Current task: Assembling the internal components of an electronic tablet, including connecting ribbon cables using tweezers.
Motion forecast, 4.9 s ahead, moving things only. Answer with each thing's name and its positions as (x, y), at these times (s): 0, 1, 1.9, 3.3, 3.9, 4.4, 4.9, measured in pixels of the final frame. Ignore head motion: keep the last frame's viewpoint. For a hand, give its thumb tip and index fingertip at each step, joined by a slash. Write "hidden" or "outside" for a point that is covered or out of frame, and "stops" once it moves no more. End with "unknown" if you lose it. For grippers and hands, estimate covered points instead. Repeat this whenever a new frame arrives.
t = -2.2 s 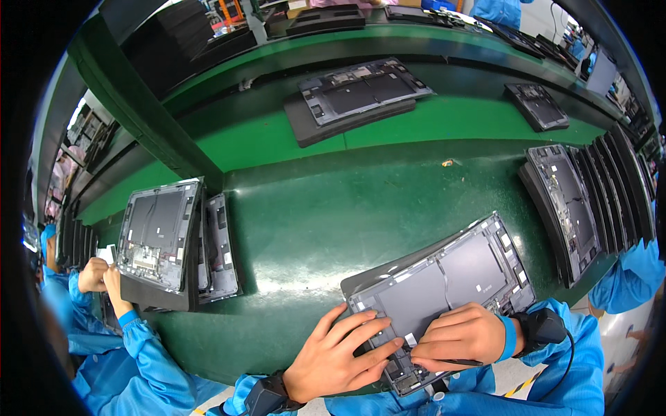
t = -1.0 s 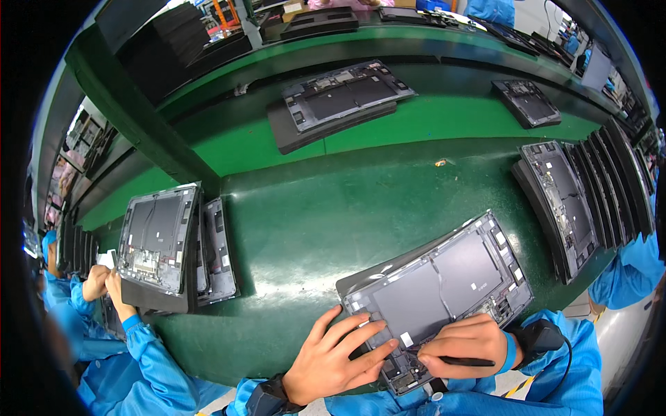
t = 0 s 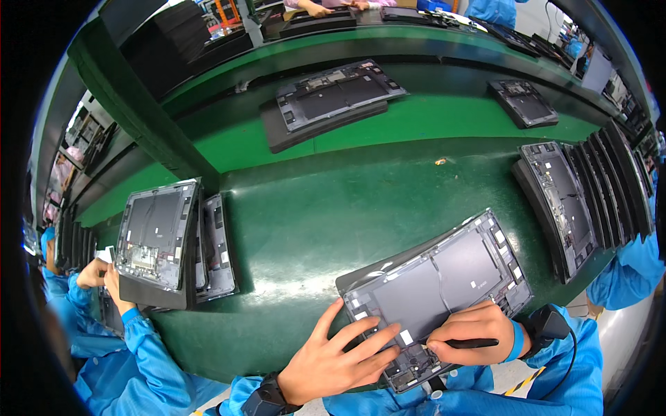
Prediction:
black tweezers: (464, 343) (474, 334) (467, 346) (462, 347) (467, 344) (478, 338) (528, 284)
left hand: (376, 365)/(392, 352) (380, 368)/(399, 352) (377, 368)/(400, 354) (383, 366)/(395, 355) (380, 366)/(392, 355) (380, 366)/(395, 355) (385, 356)/(347, 314)
right hand: (433, 351)/(431, 344) (444, 344)/(442, 337) (438, 353)/(437, 345) (436, 353)/(435, 344) (439, 349)/(440, 340) (451, 343)/(450, 332) (516, 276)/(513, 256)

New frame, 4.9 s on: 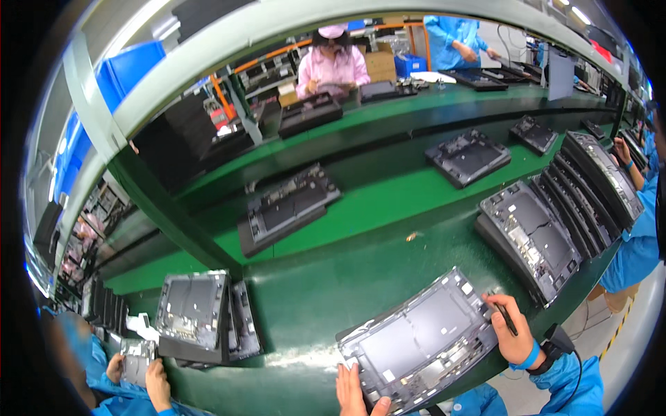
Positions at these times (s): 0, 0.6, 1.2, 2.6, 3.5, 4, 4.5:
black tweezers: (506, 317) (411, 184) hidden (473, 300) (435, 292) (411, 287) (492, 325)
open tablet chassis on foam pad: (418, 343) (377, 188) stops
open tablet chassis on foam pad: (291, 205) (291, 205) (282, 213) (425, 333) (413, 341) stops
left hand: (383, 394)/(349, 363) (348, 199)/(333, 185) (252, 225)/(228, 237) (394, 410)/(378, 393) (342, 287)/(337, 265) (359, 393)/(332, 367) (375, 371)/(378, 363)
right hand: (492, 314)/(488, 298) (401, 176)/(405, 166) (306, 195)/(313, 184) (444, 312)/(449, 280) (432, 305)/(420, 282) (407, 300)/(391, 284) (471, 324)/(470, 300)

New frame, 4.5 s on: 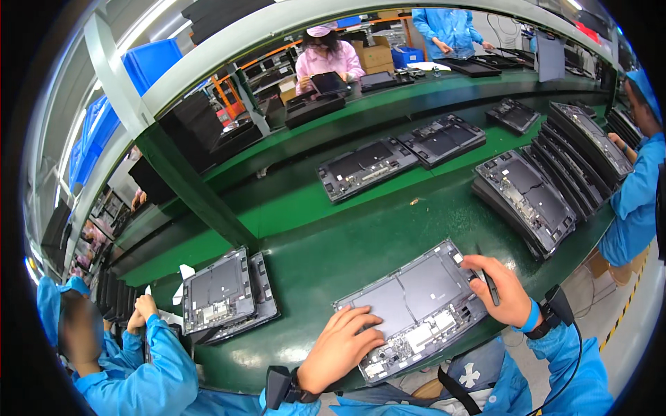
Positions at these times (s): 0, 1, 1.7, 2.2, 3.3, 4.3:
black tweezers: (490, 286) (438, 337) (437, 355) (439, 355) (432, 370) (433, 354)
left hand: (378, 343)/(380, 334) (388, 354)/(386, 342) (386, 353)/(385, 342) (387, 352)/(384, 340) (390, 350)/(388, 340) (379, 369)/(382, 352)
right hand: (468, 287)/(465, 262) (412, 348)/(409, 339) (409, 352)/(409, 341) (408, 353)/(408, 343) (404, 358)/(408, 345) (407, 349)/(411, 342)

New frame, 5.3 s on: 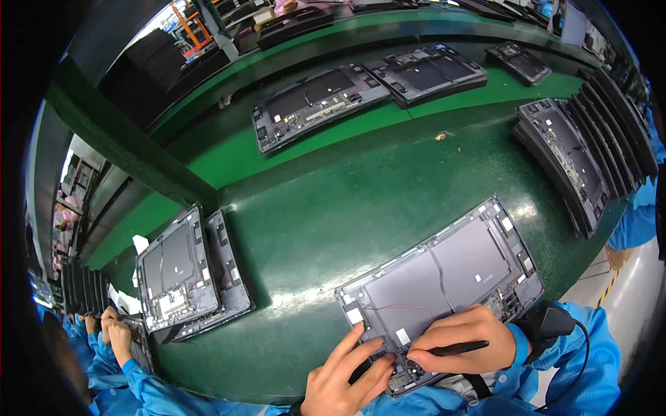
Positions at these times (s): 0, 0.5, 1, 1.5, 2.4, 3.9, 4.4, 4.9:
black tweezers: (453, 349) (440, 341) (436, 339) (439, 344) (432, 297) (418, 281) (417, 284) (425, 288)
open tablet chassis on foam pad: (441, 293) (441, 293) (441, 293) (441, 293) (440, 296) (444, 297) (452, 303) (452, 303)
left hand: (385, 365)/(388, 358) (385, 372)/(385, 362) (377, 369)/(381, 359) (371, 375)/(385, 364) (356, 336)/(361, 318) (356, 330)/(367, 313) (351, 331)/(368, 320) (356, 334)/(367, 315)
right hand: (414, 359)/(418, 353) (402, 360)/(403, 350) (402, 350)/(408, 346) (402, 354)/(405, 353) (396, 325)/(391, 310) (380, 304)/(386, 304) (379, 302)/(378, 302) (384, 302)/(387, 304)

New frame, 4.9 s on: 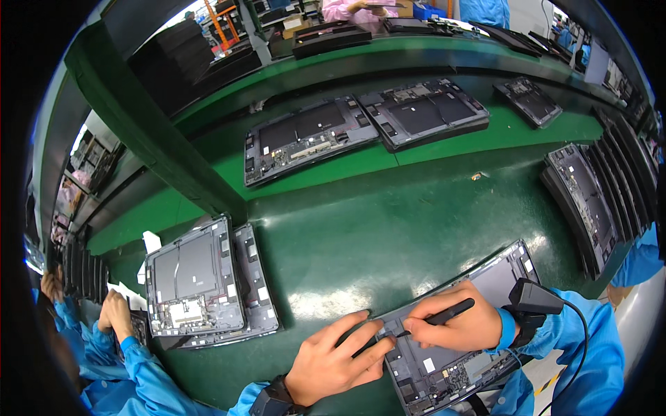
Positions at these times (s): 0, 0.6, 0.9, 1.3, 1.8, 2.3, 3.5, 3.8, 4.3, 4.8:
black tweezers: (444, 315) (444, 314) (447, 315) (450, 322) (442, 379) (456, 342) (450, 342) (457, 364) (465, 385) (465, 380)
left hand: (374, 355)/(389, 338) (373, 350)/(388, 339) (376, 355)/(391, 340) (376, 356)/(392, 339) (375, 351)/(394, 339) (382, 354)/(393, 342) (384, 353)/(394, 342) (383, 353)/(391, 339) (385, 357)/(402, 339) (395, 377)/(410, 358)
right hand: (409, 327)/(410, 329) (407, 329)/(407, 330) (412, 329)/(414, 330) (416, 331)/(422, 329) (413, 361)/(422, 353) (428, 361)/(427, 344) (422, 349)/(419, 342) (423, 362)/(423, 356) (431, 383)/(430, 379) (432, 384)/(434, 379)

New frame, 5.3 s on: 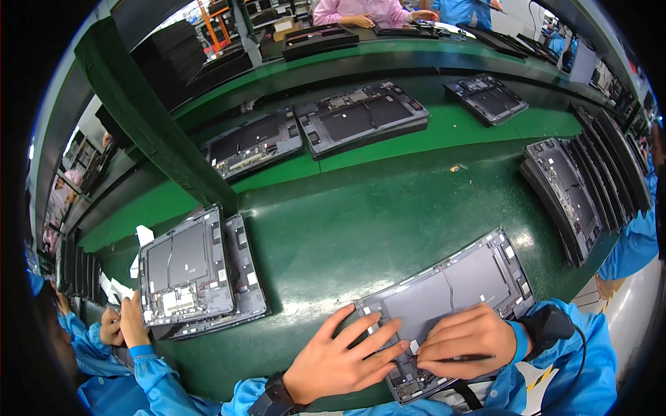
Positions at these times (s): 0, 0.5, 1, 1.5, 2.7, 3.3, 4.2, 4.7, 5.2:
black tweezers: (458, 359) (449, 362) (457, 367) (487, 351) (484, 348) (523, 298) hidden hidden hidden
open tablet chassis on foam pad: (447, 312) (447, 312) (447, 312) (447, 312) (447, 312) (440, 316) (516, 80) (530, 70) (530, 70)
open tablet chassis on foam pad: (360, 118) (360, 118) (360, 118) (360, 118) (360, 118) (360, 118) (360, 118) (360, 118) (318, 128)
right hand: (426, 365)/(425, 359) (419, 361)/(417, 355) (428, 370)/(426, 364) (457, 357)/(456, 350) (451, 356)/(451, 350) (486, 298)/(484, 276) (505, 298)/(506, 282) (518, 289)/(516, 279) (507, 293)/(500, 285)

